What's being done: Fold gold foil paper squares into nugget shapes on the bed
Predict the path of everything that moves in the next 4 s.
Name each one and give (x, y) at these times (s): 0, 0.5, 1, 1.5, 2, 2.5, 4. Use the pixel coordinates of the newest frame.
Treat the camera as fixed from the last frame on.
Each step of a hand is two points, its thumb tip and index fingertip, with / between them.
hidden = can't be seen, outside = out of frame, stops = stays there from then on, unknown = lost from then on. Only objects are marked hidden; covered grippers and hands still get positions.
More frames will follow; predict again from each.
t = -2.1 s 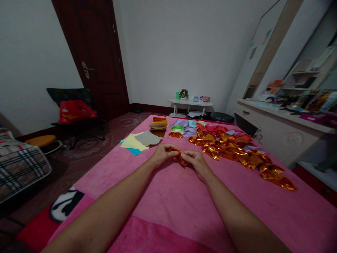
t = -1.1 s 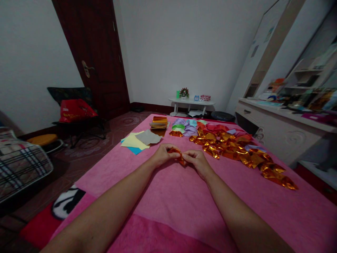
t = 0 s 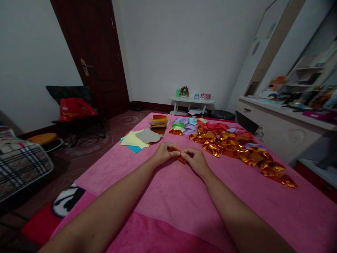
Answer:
gold foil paper with gray back: (179, 156) (178, 152) (180, 150) (181, 149) (182, 148) (182, 151) (177, 152)
left hand: (182, 154)/(181, 154) (182, 149)/(179, 149) (179, 148)/(177, 146) (179, 146)/(175, 149) (181, 150)/(182, 145) (179, 147)/(178, 149) (181, 148)/(179, 150)
right hand: (182, 154)/(182, 158) (182, 152)/(182, 156) (186, 150)/(186, 153) (187, 148)/(187, 152) (190, 147)/(189, 146) (189, 144)/(191, 155) (181, 152)/(180, 157)

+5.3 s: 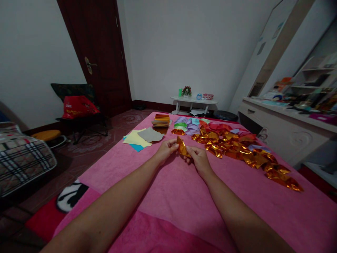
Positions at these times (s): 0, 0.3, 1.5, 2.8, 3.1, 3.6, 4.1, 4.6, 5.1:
gold foil paper with gray back: (182, 149) (182, 152) (182, 148) (183, 158) (186, 152) (185, 150) (184, 148) stops
left hand: (181, 146)/(184, 142) (182, 147)/(185, 144) (184, 148)/(179, 148) (185, 155)/(185, 149) (183, 150)/(183, 145) (181, 145)/(180, 141) (179, 142)/(179, 140) (182, 152)/(182, 139) (180, 150)/(179, 137)
right hand: (187, 147)/(185, 155) (184, 149)/(184, 158) (178, 154)/(182, 144) (188, 148)/(187, 148) (195, 144)/(193, 149) (192, 146)/(190, 148) (192, 146)/(191, 145) (193, 147)/(197, 140) (195, 148)/(198, 139)

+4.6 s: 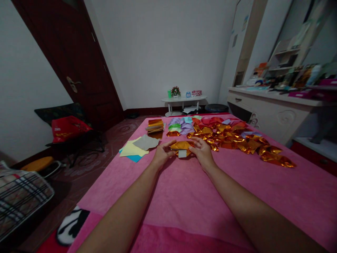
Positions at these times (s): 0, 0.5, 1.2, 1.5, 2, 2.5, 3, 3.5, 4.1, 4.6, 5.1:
gold foil paper with gray back: (182, 149) (181, 147) (181, 150) (180, 150) (180, 149) (180, 149) (179, 151) (174, 153) (177, 145) (177, 145) (175, 149)
left hand: (179, 154)/(177, 140) (176, 152)/(174, 139) (173, 144)/(174, 140) (174, 149)/(173, 140) (172, 154)/(174, 139) (174, 152)/(174, 139) (174, 147)/(171, 138) (171, 145)/(167, 138) (179, 152)/(177, 145) (179, 151)/(177, 147) (179, 151)/(176, 148)
right hand: (188, 146)/(191, 139) (190, 147)/(192, 138) (189, 148)/(190, 144) (187, 149)/(189, 145) (188, 152)/(187, 143) (189, 152)/(187, 143) (187, 146)/(185, 146) (182, 157)/(180, 153) (183, 152)/(184, 150) (183, 152)/(184, 150) (179, 153)/(178, 149)

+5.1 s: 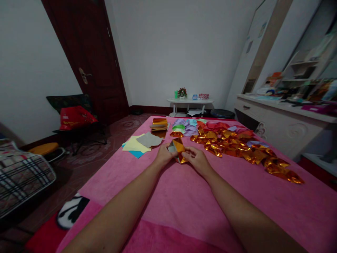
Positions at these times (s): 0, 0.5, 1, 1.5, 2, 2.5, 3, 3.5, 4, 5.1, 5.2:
gold foil paper with gray back: (178, 150) (178, 147) (179, 147) (178, 145) (178, 148) (178, 148) (178, 148) (178, 148) (166, 145) (175, 153) (175, 152)
left hand: (182, 152)/(179, 149) (180, 152)/(179, 147) (181, 150)/(180, 146) (179, 148)/(177, 145) (177, 145)/(177, 145) (177, 145)/(176, 145) (177, 145)/(176, 146) (177, 145)/(177, 146) (170, 141)/(169, 142) (178, 145)/(174, 150) (178, 145)/(174, 149)
right hand: (182, 154)/(181, 150) (179, 157)/(183, 143) (181, 155)/(185, 143) (185, 150)/(186, 144) (187, 151)/(187, 151) (186, 150)/(187, 151) (186, 151)/(187, 151) (186, 150)/(186, 152) (182, 154)/(181, 155) (179, 157)/(181, 165) (178, 158)/(181, 165)

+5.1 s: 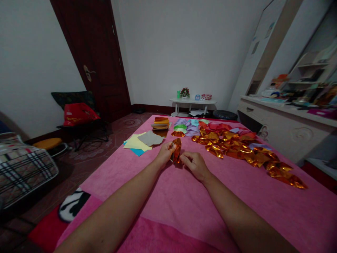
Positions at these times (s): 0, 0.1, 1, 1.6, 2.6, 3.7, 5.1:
gold foil paper with gray back: (176, 153) (176, 152) (178, 150) (183, 156) (179, 152) stops
left hand: (180, 145)/(175, 149) (179, 145)/(175, 149) (177, 144)/(176, 146) (184, 151)/(182, 153) (179, 145)/(178, 147) (179, 149)/(179, 147) (175, 143)/(171, 138)
right hand: (180, 157)/(182, 165) (179, 157)/(181, 165) (185, 151)/(184, 147) (185, 151)/(186, 147) (185, 153)/(185, 147) (178, 158)/(184, 145) (189, 148)/(193, 141)

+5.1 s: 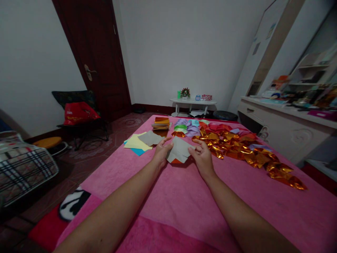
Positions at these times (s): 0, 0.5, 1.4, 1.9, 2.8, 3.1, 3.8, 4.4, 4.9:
gold foil paper with gray back: (180, 151) (180, 155) (180, 158) (183, 157) (180, 158) (179, 162) (183, 157) (171, 155) (177, 161)
left hand: (175, 143)/(171, 138) (177, 147)/(172, 145) (179, 152)/(179, 145) (181, 159)/(182, 161) (175, 144)/(174, 145) (178, 153)/(176, 144) (180, 151)/(177, 153) (180, 146)/(174, 151) (181, 153)/(182, 155)
right hand: (189, 148)/(193, 141) (191, 151)/(187, 151) (192, 159)/(190, 160) (191, 159)/(189, 161) (191, 160)/(186, 159) (193, 165)/(183, 159) (191, 157)/(192, 160) (189, 160)/(186, 157) (182, 167)/(180, 170)

